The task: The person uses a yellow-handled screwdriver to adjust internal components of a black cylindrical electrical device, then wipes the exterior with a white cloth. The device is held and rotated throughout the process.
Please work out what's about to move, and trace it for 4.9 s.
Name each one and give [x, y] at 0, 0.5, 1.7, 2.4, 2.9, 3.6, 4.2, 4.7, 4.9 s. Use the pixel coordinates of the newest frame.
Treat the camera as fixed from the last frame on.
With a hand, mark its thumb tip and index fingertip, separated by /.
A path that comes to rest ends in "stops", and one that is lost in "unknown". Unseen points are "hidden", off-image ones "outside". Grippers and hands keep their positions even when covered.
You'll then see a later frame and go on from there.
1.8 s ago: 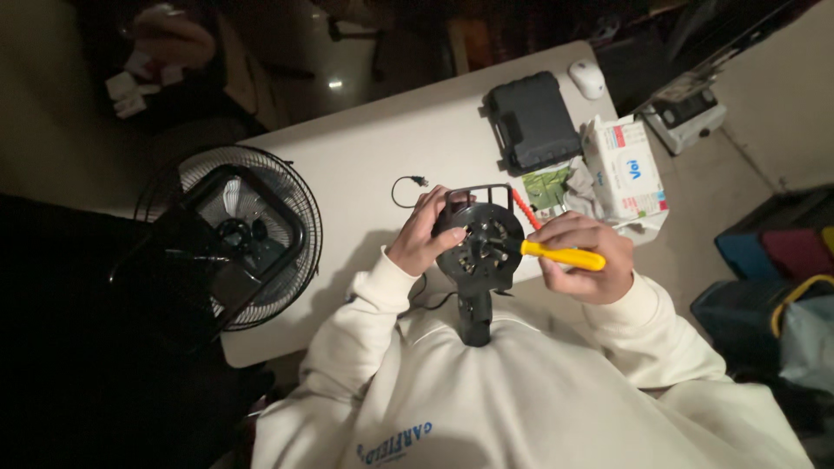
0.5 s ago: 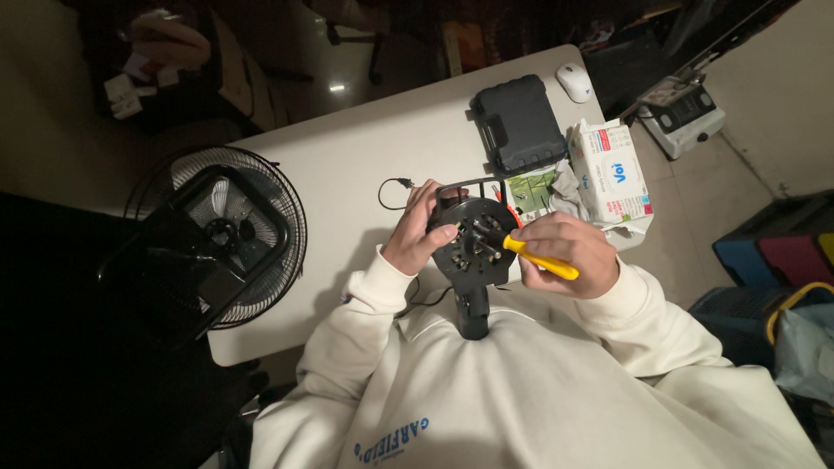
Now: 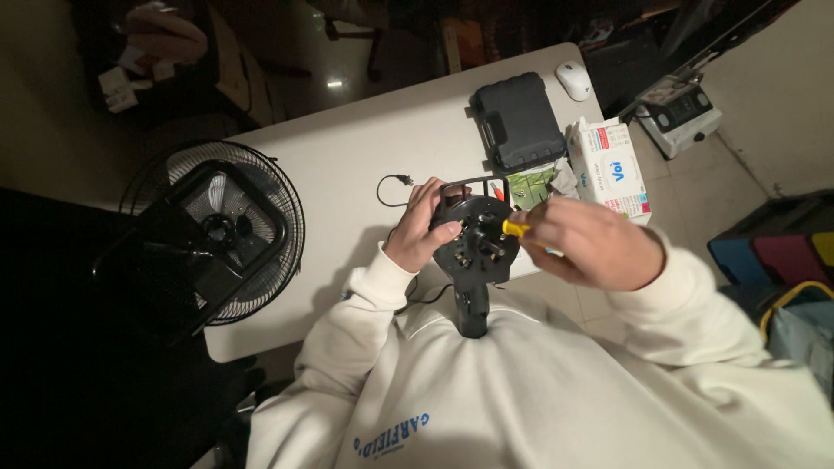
left hand: [456, 231]/[464, 197] [457, 230]/[460, 195] [467, 234]/[463, 198] [468, 231]/[463, 196] [468, 224]/[467, 193] [465, 226]/[463, 191] [470, 224]/[467, 186] stops
right hand: [526, 246]/[532, 233] [540, 238]/[518, 222] [542, 251]/[509, 230] [536, 255]/[518, 229] [546, 251]/[524, 234] [521, 250]/[542, 219] [537, 258]/[528, 238] [554, 260]/[521, 242] [529, 262]/[537, 231]

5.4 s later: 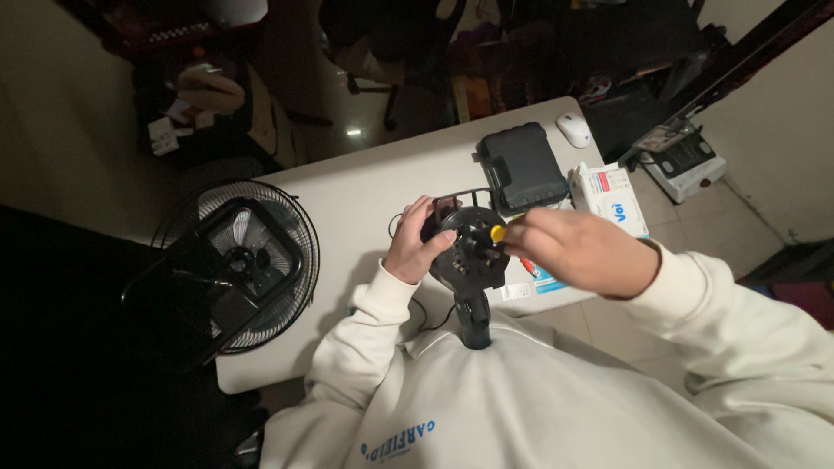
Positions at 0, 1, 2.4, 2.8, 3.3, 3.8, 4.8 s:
yellow-handled screwdriver: [500, 233] [502, 251] [503, 254] [506, 258] [505, 259] [511, 252] hidden
left hand: [454, 238]/[455, 208] [460, 248]/[463, 215] [465, 251]/[463, 215] stops
right hand: [515, 261]/[512, 236] [526, 277]/[516, 258] [532, 276]/[514, 258] [513, 273]/[516, 250] [548, 299]/[528, 287] [545, 271]/[515, 247] [509, 260]/[487, 240]

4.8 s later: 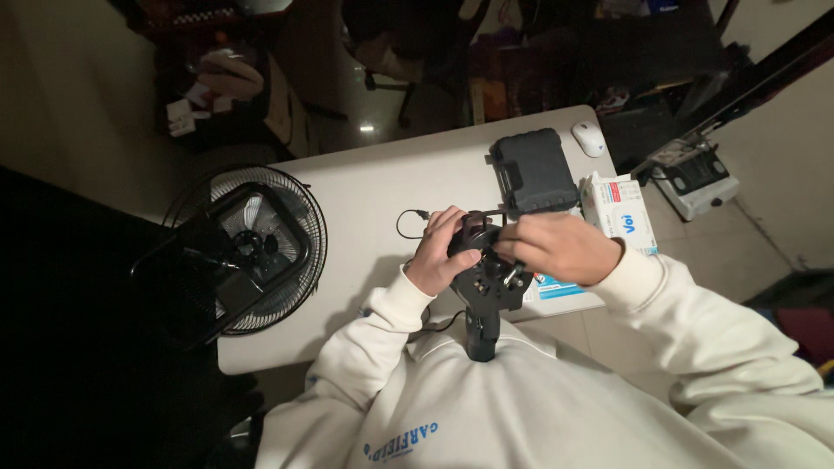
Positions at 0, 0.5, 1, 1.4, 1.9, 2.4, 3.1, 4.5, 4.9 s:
yellow-handled screwdriver: hidden hidden [557, 215] [553, 219] [539, 242] [525, 265] [526, 263] [535, 266] [530, 275]
right hand: [522, 267]/[502, 246] [523, 264]/[514, 251] [527, 258]/[508, 246] [527, 263]/[511, 254] [528, 266]/[504, 255] [507, 263]/[519, 250] [510, 258]/[513, 245] [514, 267]/[491, 250] [509, 258]/[496, 242]

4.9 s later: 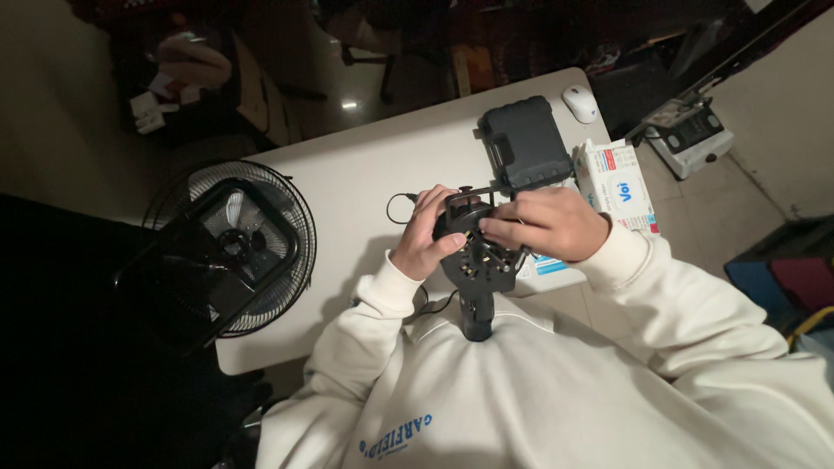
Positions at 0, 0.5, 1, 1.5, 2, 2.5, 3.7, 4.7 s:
yellow-handled screwdriver: [524, 255] [516, 247] [563, 223] [552, 228] [525, 231] [500, 234] [522, 237] [521, 227]
left hand: [461, 243]/[468, 203] [463, 241]/[468, 204] [443, 238]/[461, 203] [448, 234]/[466, 206] [448, 234]/[464, 207] [449, 230]/[465, 206] [459, 239]/[472, 200] [452, 233]/[471, 198]
right hand: [501, 239]/[487, 224] [517, 248]/[499, 224] [531, 220]/[532, 211] [511, 224]/[511, 211] [500, 227]/[485, 224] [485, 233]/[478, 226] [502, 242]/[488, 228] [497, 235]/[485, 221]

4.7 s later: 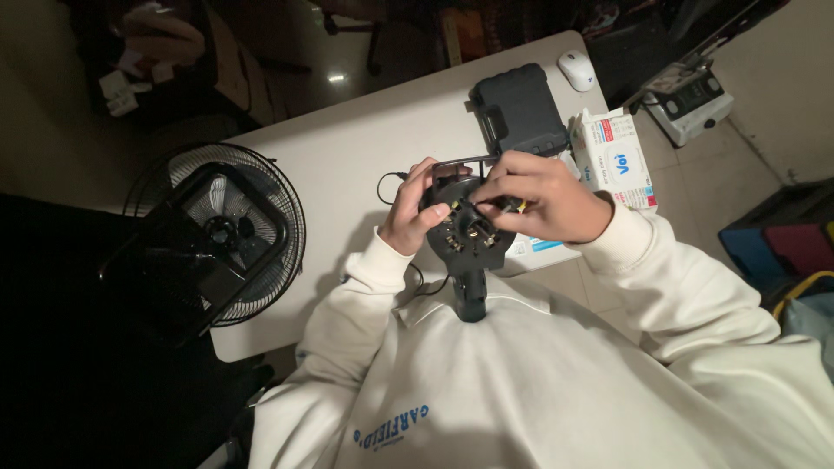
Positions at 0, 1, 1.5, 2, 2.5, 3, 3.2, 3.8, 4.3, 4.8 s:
yellow-handled screwdriver: [515, 205] [511, 210] [546, 187] [517, 207] [509, 205] [496, 212] [495, 216] [501, 213] stops
right hand: [490, 214]/[477, 199] [483, 216]/[491, 200] [547, 197]/[526, 183] [531, 218]/[527, 197] [520, 223]/[519, 198] [537, 231]/[534, 219] [527, 248]/[517, 233] [538, 229]/[522, 210] [546, 239]/[530, 218] [512, 237]/[534, 217]

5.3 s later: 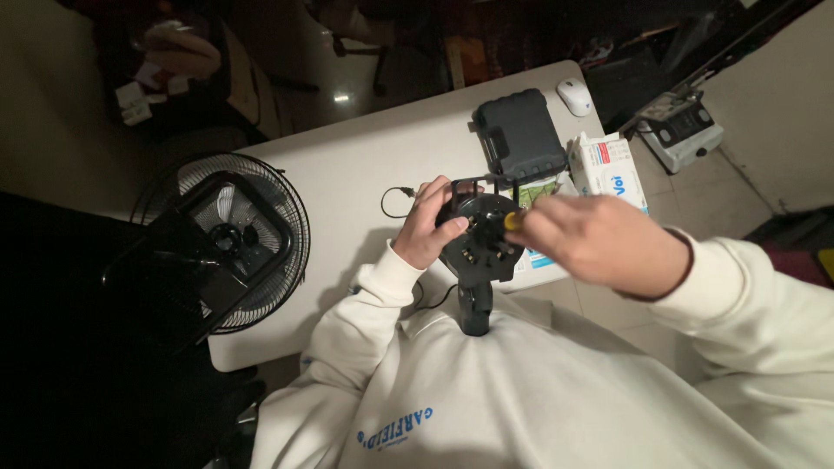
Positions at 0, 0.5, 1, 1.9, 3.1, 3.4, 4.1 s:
right hand: [518, 243]/[541, 224] [545, 252]/[535, 238] [555, 244]/[532, 223] [557, 244]/[542, 221] [530, 252]/[537, 229] [543, 251]/[534, 232] [536, 255]/[550, 237]

